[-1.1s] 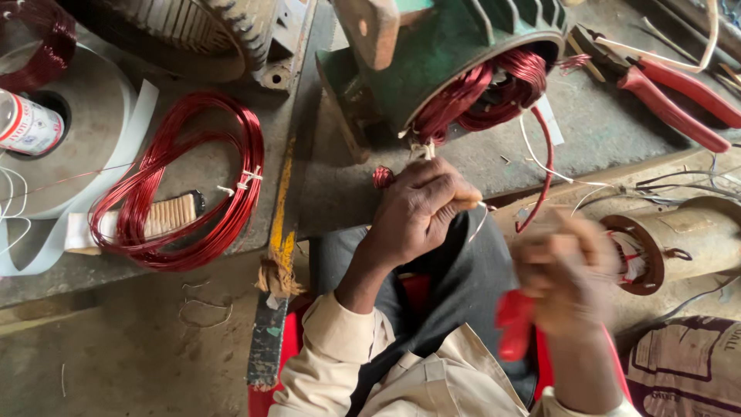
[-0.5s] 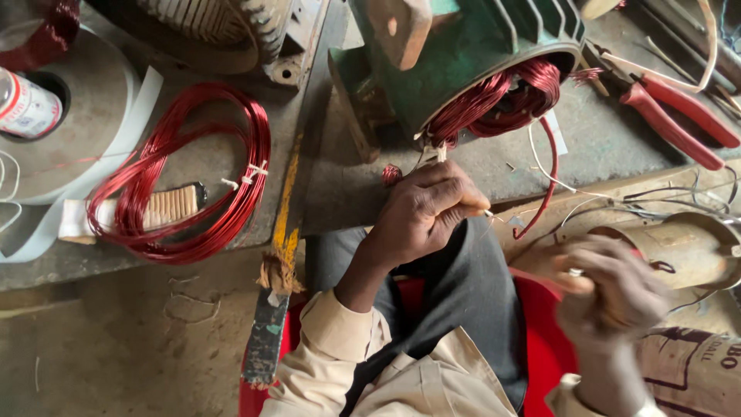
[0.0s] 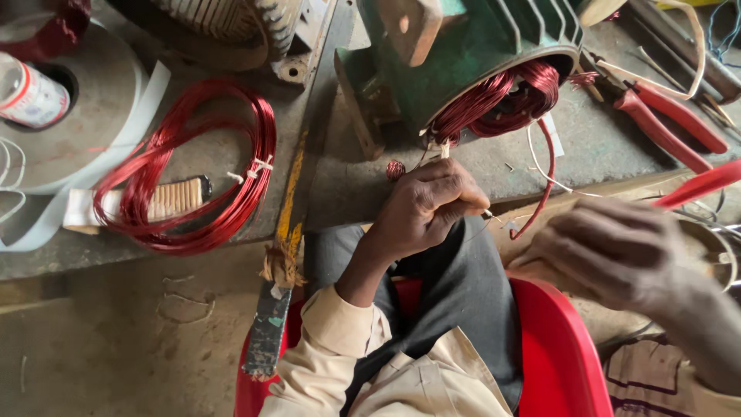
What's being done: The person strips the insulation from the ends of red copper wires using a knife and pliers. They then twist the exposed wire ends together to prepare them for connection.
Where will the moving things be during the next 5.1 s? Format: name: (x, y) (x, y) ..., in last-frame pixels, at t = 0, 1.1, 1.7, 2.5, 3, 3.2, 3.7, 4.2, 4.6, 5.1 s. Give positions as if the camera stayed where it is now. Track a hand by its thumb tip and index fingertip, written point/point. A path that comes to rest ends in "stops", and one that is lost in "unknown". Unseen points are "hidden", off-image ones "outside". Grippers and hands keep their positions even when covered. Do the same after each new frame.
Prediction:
red-handled scissors: (666, 203) (505, 254) (575, 237) (560, 226) (527, 314) (485, 361) (509, 255) (574, 311) (533, 247) (602, 247)
right hand: (515, 267)/(536, 237) (442, 250)/(460, 212) (496, 206)/(523, 199) (510, 223)/(506, 206) (533, 242)/(514, 240) (483, 300)/(461, 304) (510, 241)/(491, 193) (589, 251)/(586, 214) (501, 226)/(507, 216) (523, 248)/(535, 242)

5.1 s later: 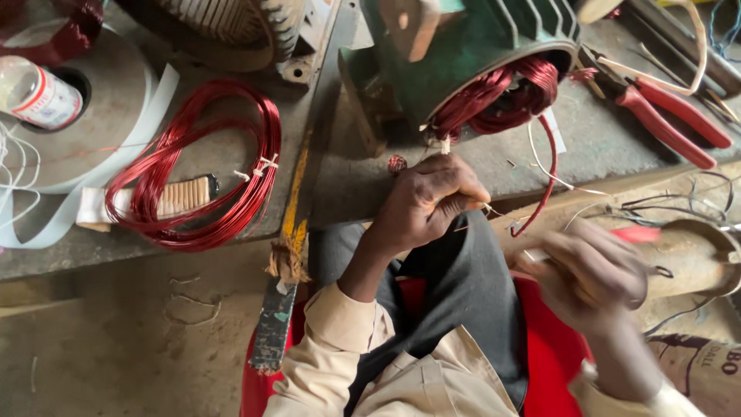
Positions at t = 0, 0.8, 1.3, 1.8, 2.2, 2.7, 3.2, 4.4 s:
red-handled scissors: (604, 241) (639, 148) (637, 225) (588, 210) (574, 240) (599, 215) (480, 335) (575, 220)
right hand: (526, 243)/(537, 237) (480, 215)/(497, 183) (527, 232)/(564, 230) (502, 192)/(508, 190) (517, 213)/(516, 195) (594, 153)/(587, 158) (492, 298)/(467, 293) (494, 244)/(519, 232)

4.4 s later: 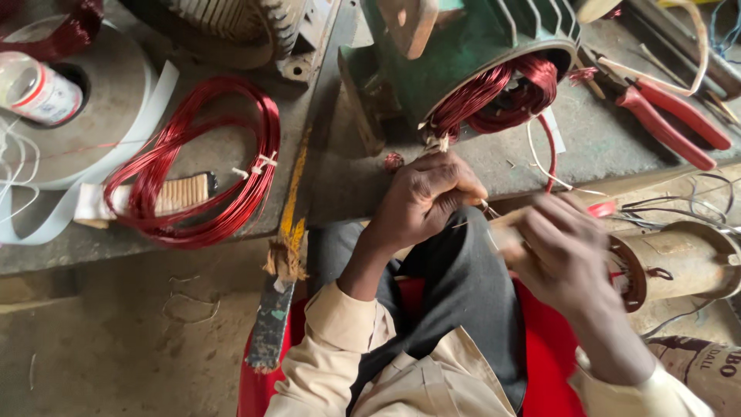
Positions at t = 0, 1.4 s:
red-handled scissors: (573, 220) (530, 289)
right hand: (492, 244)/(518, 232) (495, 263)/(496, 224)

